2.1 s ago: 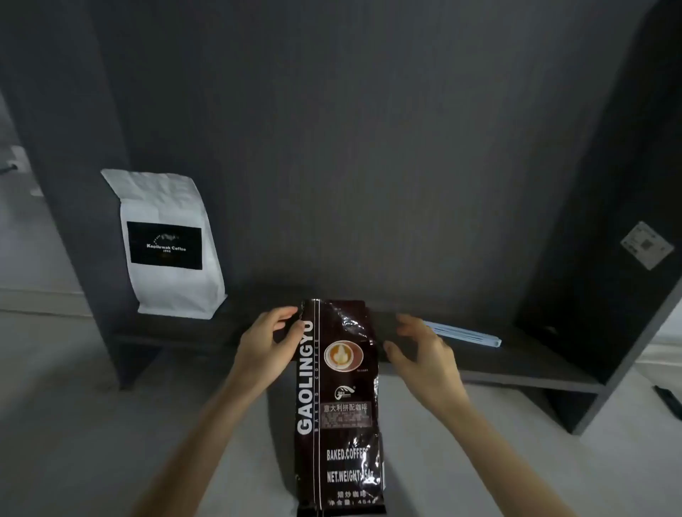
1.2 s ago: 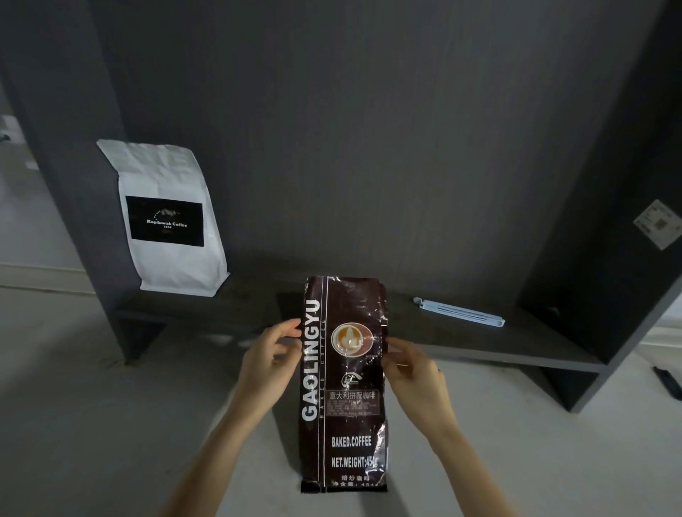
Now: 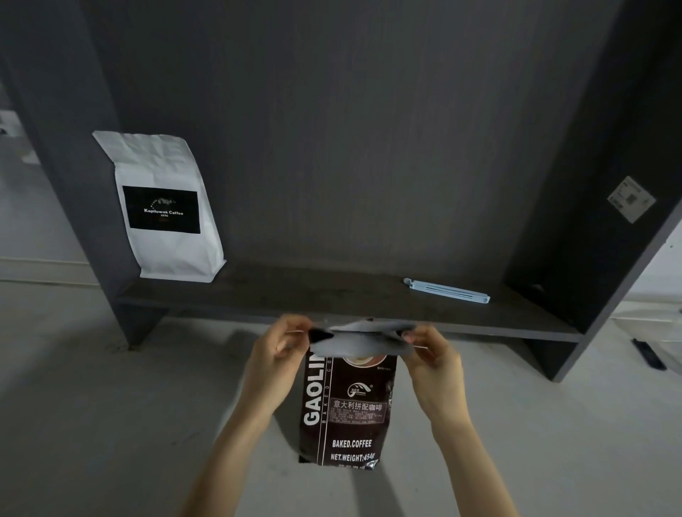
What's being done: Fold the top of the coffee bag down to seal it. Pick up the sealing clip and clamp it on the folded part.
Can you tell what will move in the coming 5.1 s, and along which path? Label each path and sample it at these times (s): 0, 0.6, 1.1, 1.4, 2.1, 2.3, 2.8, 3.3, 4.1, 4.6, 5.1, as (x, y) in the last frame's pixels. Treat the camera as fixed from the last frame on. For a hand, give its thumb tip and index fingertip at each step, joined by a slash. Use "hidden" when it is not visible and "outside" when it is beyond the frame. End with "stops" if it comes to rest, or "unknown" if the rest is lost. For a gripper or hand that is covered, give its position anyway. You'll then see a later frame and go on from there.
dark brown coffee bag: (352, 397) (348, 398) (347, 395) (349, 399) (359, 390) (358, 391) (356, 380) (356, 373) (360, 383) (359, 394) (360, 396)
light blue sealing clip: (448, 291) (448, 291) (448, 291) (448, 291) (448, 291) (448, 291) (448, 291) (441, 294) (411, 309) (379, 363) (377, 371)
left hand: (310, 336)/(318, 329) (318, 345)/(322, 334) (320, 360)/(323, 329) (321, 361)/(323, 344) (329, 351)/(330, 341) (334, 351)/(331, 341) (329, 343)/(331, 331) (327, 339)/(329, 326) (329, 348)/(333, 318) (331, 340)/(341, 346) (329, 343)/(338, 340)
right hand: (399, 344)/(398, 339) (400, 343)/(386, 334) (383, 369)/(387, 337) (385, 369)/(385, 358) (397, 360)/(395, 353) (397, 363)/(393, 351) (452, 308)/(441, 292) (457, 301)/(455, 285) (424, 321)/(425, 311) (401, 379)/(398, 362) (399, 387)/(392, 365)

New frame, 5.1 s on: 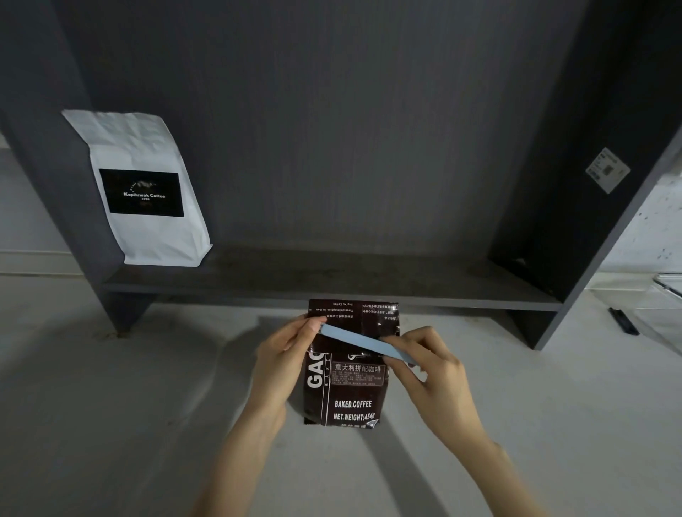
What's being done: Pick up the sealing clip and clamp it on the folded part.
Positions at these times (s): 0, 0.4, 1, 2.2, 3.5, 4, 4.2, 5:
light blue sealing clip: (365, 343) (369, 347) (368, 346) (411, 311) (343, 317) (343, 319) (343, 320) (346, 325)
left hand: (318, 318)/(326, 315) (319, 319)/(330, 319) (317, 318)/(326, 314) (314, 338)/(313, 312) (310, 343)/(286, 298) (309, 323)/(311, 313) (306, 324)/(308, 312) (309, 329)/(309, 325)
right hand: (387, 357)/(380, 337) (393, 361)/(382, 336) (392, 366)/(383, 346) (450, 341)/(438, 327) (384, 316)/(376, 301) (385, 319)/(377, 304) (385, 320)/(377, 305) (387, 324)/(383, 310)

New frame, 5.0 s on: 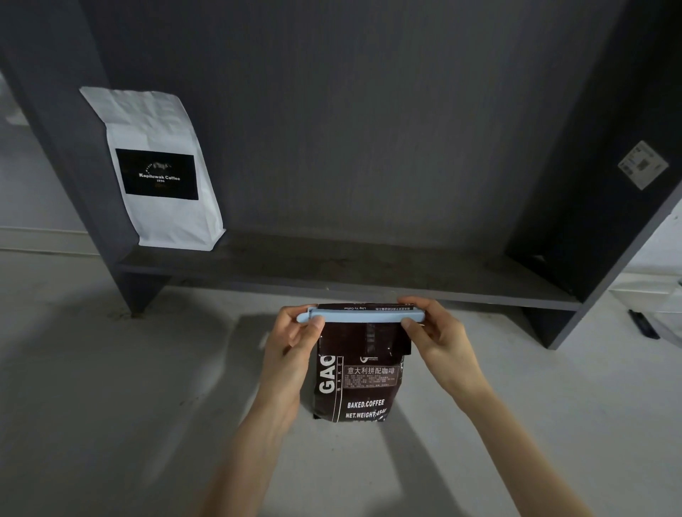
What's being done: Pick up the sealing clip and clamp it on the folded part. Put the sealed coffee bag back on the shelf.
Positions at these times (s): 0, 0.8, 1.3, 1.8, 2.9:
dark brown coffee bag: (360, 367) (356, 355) (355, 353) (300, 253) (257, 199)
light blue sealing clip: (361, 316) (356, 297) (355, 295) (299, 195) (255, 146)
left hand: (323, 317)/(322, 314) (334, 368)/(320, 315) (327, 374)/(305, 320) (273, 269)/(254, 218) (231, 200)/(221, 171)
right hand: (402, 316)/(399, 302) (390, 363)/(401, 323) (390, 386)/(381, 348) (336, 289)/(331, 254) (283, 223)/(285, 198)

